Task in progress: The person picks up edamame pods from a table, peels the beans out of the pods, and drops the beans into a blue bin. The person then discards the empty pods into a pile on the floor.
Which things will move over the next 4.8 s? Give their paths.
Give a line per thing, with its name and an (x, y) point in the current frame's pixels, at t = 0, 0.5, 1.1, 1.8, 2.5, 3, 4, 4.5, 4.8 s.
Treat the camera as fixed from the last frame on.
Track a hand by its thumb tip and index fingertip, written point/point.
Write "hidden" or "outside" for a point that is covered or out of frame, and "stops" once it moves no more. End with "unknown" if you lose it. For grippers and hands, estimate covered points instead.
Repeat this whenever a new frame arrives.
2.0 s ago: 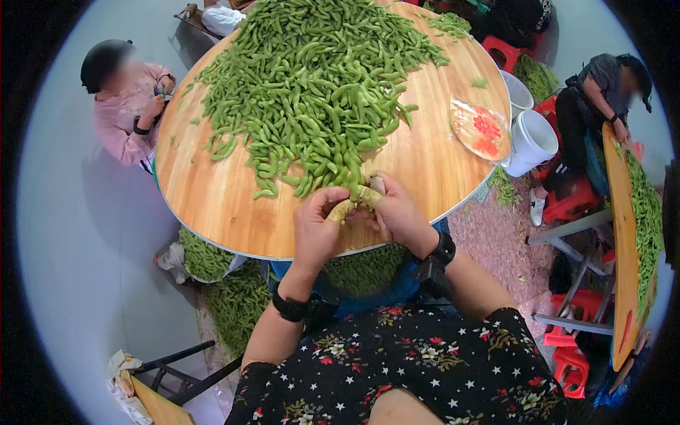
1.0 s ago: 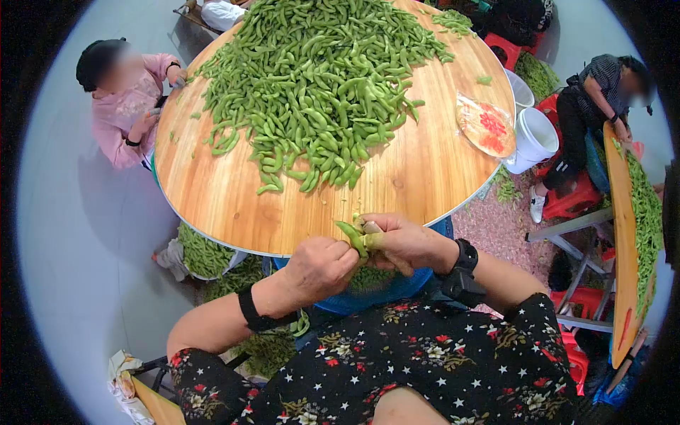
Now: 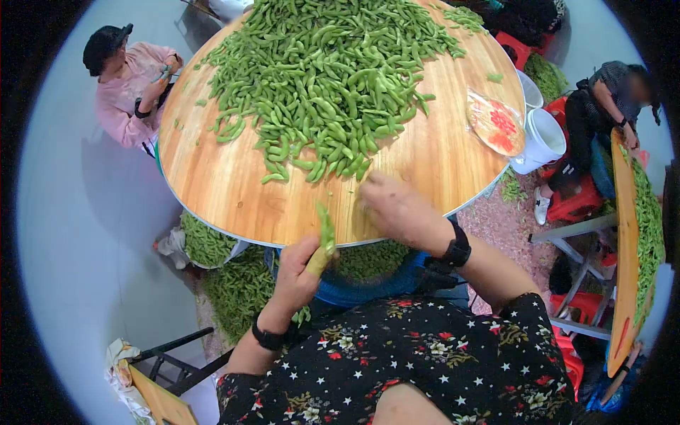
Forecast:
green edamame pod: hidden hidden (361, 155) (366, 177) (371, 202) (369, 199) (366, 208) (331, 234) hidden
small peeling knife: (371, 211) (366, 205) (383, 178) (383, 193) (390, 228) (385, 188) (391, 198) (387, 228) (389, 218)
left hand: (331, 251)/(330, 256) (293, 209)/(290, 199) (343, 167)/(358, 142) (359, 196)/(361, 166) (365, 218)/(369, 195) (356, 208)/(361, 195) (364, 216)/(361, 208) (326, 249)/(323, 238) (301, 208)/(301, 190)
right hand: (374, 205)/(376, 199) (356, 214)/(358, 206) (377, 183)/(366, 187) (376, 195)/(364, 184) (377, 207)/(369, 210) (371, 202)/(385, 189) (377, 204)/(382, 200) (377, 239)/(377, 234) (374, 246)/(370, 244)

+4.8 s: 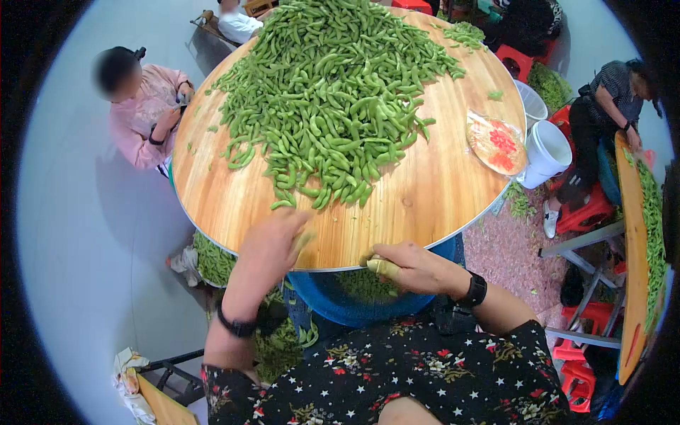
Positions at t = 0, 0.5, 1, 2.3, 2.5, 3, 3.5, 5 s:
green edamame pod: hidden (358, 159) (370, 227) (376, 278) (377, 286) (372, 286) hidden hidden
small peeling knife: (388, 242) (391, 225) (391, 235) (396, 296) (397, 298) hidden hidden hidden
left hand: (306, 234)/(306, 217) (362, 168)/(360, 159) (360, 236)/(361, 218) (372, 296)/(373, 279) (368, 292)/(371, 286) (373, 289)/(372, 283) (365, 290)/(365, 284) (318, 299)/(316, 283)
right hand: (373, 269)/(370, 267) (386, 231)/(369, 226) (384, 219)/(374, 231) (381, 281)/(374, 288) (385, 287)/(381, 292) (376, 284)/(368, 267) (382, 272)/(375, 258) (446, 287)/(434, 285)

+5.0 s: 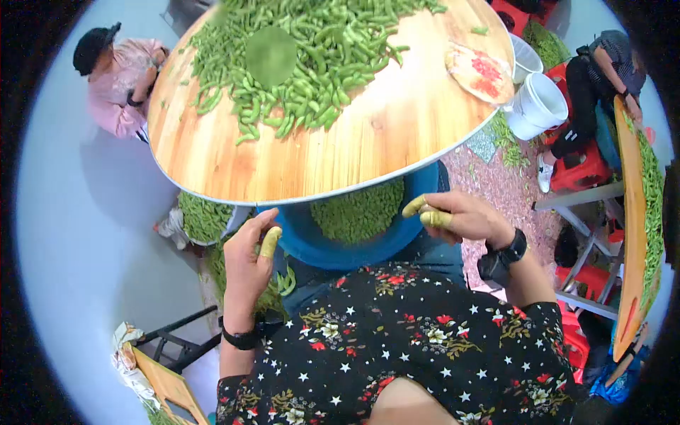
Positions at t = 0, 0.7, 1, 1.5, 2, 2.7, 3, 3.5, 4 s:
green edamame pod: hidden hidden hidden (310, 111) (317, 134) (319, 137) (319, 131) (329, 144) (319, 151)
small peeling knife: hidden (347, 101) (359, 106) (327, 126) (330, 145) (339, 165) (345, 137) hidden hidden
left hand: (277, 231)/(274, 214) (302, 65)/(310, 56) (309, 59)/(319, 47) (300, 135)/(300, 105) (301, 162)/(307, 126) (321, 157)/(315, 140) (307, 145)/(309, 133) (325, 159)/(327, 141) (319, 158)/(319, 149)
right hand: (423, 216)/(410, 216) (341, 108)/(338, 117) (356, 109)/(351, 111) (323, 130)/(315, 131) (326, 145)/(318, 135) (326, 148)/(320, 153) (330, 146)/(333, 137) (329, 149)/(337, 133) (332, 152)/(335, 141)

